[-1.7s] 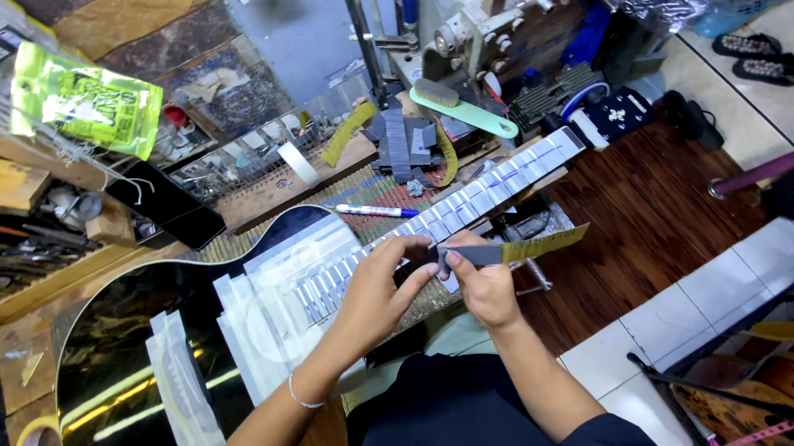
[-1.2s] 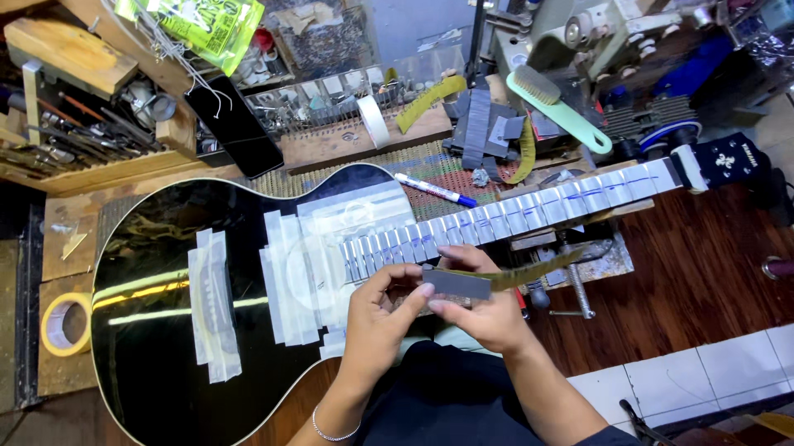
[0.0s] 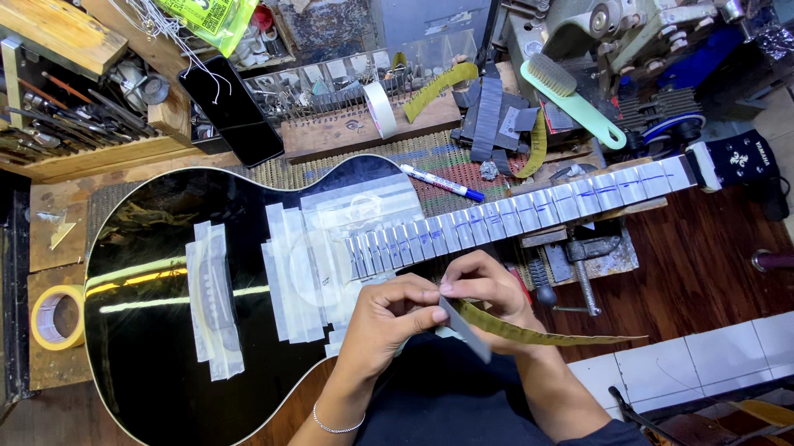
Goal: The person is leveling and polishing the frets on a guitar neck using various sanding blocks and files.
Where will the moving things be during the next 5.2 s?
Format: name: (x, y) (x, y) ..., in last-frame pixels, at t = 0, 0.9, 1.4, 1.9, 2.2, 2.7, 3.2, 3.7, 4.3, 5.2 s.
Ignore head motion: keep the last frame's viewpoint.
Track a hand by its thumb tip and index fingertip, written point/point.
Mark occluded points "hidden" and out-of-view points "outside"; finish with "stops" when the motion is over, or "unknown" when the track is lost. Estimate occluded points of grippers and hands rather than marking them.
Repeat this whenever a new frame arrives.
grey and yellow sandpaper strip: (509, 330) (568, 291) (583, 282) (652, 287) (731, 320) (763, 334) outside (783, 326) (777, 322) (687, 274)
left hand: (445, 314)/(442, 301) (463, 298)/(461, 268) (487, 286)/(492, 272) (561, 285)/(567, 274) (624, 289)/(623, 252) (658, 284)/(657, 247) (655, 216)/(657, 185) (585, 222)/(579, 175) (509, 242)/(476, 184) (464, 255)/(450, 221)
right hand: (440, 318)/(445, 294) (478, 279)/(473, 293) (494, 273)/(488, 280) (556, 282)/(555, 275) (631, 278)/(629, 280) (667, 272)/(663, 272) (720, 259)/(723, 264) (703, 256)/(695, 266) (677, 262)/(673, 263) (624, 218)/(628, 212)

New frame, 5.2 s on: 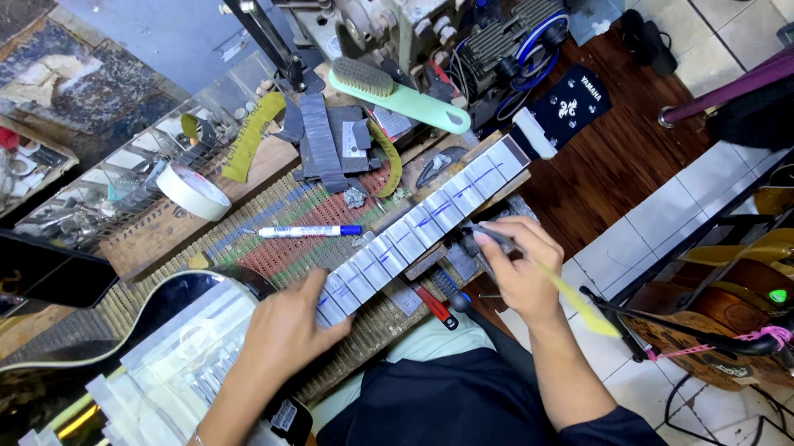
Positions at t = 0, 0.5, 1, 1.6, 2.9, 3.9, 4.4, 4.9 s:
grey and yellow sandpaper strip: (552, 279) (493, 275) (420, 245) (428, 252) (405, 240) (417, 250) (416, 247) (428, 253)
right hand: (478, 234)/(480, 226) (456, 218)/(460, 212) (443, 200)/(444, 201) (437, 195)/(448, 204) (446, 194)/(449, 199) (428, 195)/(450, 207) (430, 198)/(443, 202) (433, 209)/(451, 210)

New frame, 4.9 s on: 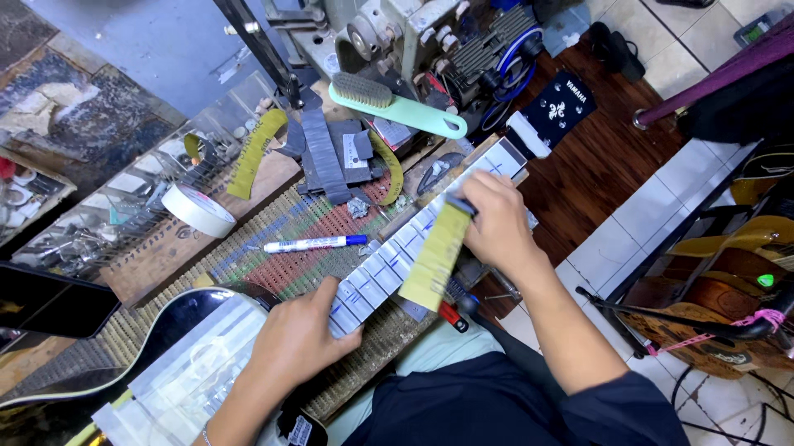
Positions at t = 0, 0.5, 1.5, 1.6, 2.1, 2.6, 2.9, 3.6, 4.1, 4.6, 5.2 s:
grey and yellow sandpaper strip: (438, 253) (446, 262) (465, 286) (453, 276) (442, 265) (437, 251) (461, 278) (496, 290) (455, 254) (445, 236) (433, 239)
right hand: (441, 210)/(458, 209) (458, 207)/(475, 221) (466, 219)/(483, 235) (467, 221)/(482, 233) (465, 218)/(473, 223) (453, 206)/(459, 206) (469, 221)/(475, 224) (467, 226)/(469, 230) (446, 208)/(455, 214) (451, 204)/(457, 205) (447, 199)/(451, 203)

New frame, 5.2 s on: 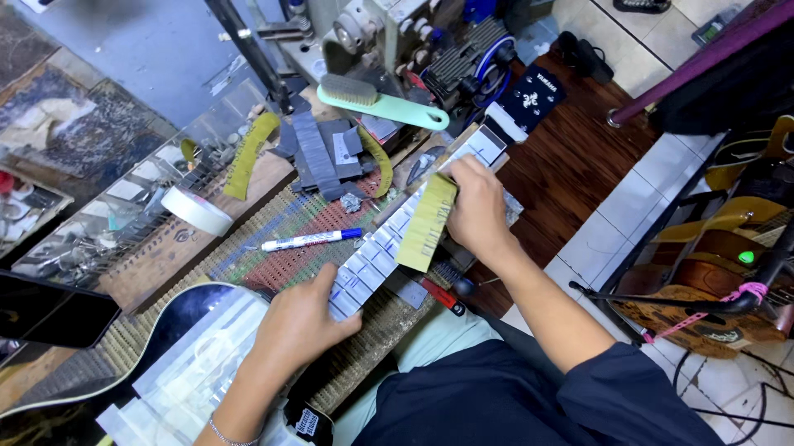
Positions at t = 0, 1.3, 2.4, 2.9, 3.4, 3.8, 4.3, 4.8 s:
grey and yellow sandpaper strip: (427, 223) (416, 213) (461, 245) (456, 242) (449, 238) (457, 246) (456, 251) (459, 254)
right hand: (438, 184)/(442, 187) (445, 181)/(446, 187) (457, 209)/(471, 211) (457, 204)/(468, 205) (454, 199)/(473, 210) stops

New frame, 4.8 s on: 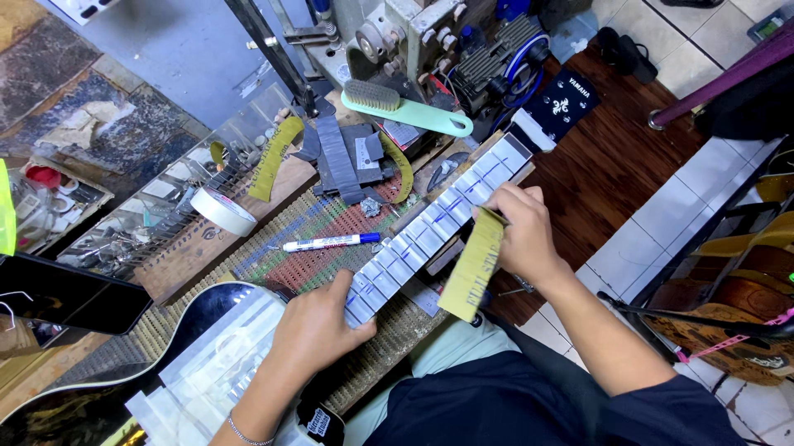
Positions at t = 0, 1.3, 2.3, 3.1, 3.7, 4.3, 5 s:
grey and yellow sandpaper strip: (473, 264) (465, 256) (457, 258) (432, 237) (424, 233) (462, 269) (416, 230)
right hand: (473, 210)/(490, 225) (475, 212)/(490, 221) (477, 209)/(486, 212) (484, 202)/(465, 194) (474, 193)/(463, 188) (486, 218)/(484, 219) (477, 197)/(464, 190)

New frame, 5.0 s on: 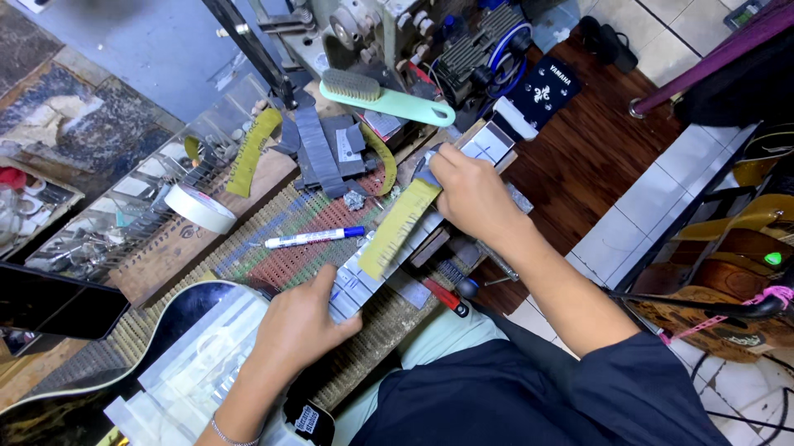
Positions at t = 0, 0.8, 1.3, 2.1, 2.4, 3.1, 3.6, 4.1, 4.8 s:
grey and yellow sandpaper strip: (399, 223) (428, 240) (415, 225) (435, 242) (435, 251) (426, 228) (419, 225) (473, 266) (442, 255)
right hand: (460, 188)/(447, 181) (466, 197)/(459, 197) (454, 185)/(450, 181) (473, 199)/(470, 202) (453, 198)/(459, 197) (454, 183)/(454, 185) (453, 181)/(447, 182) (468, 209)/(471, 203) (466, 202)/(461, 198)

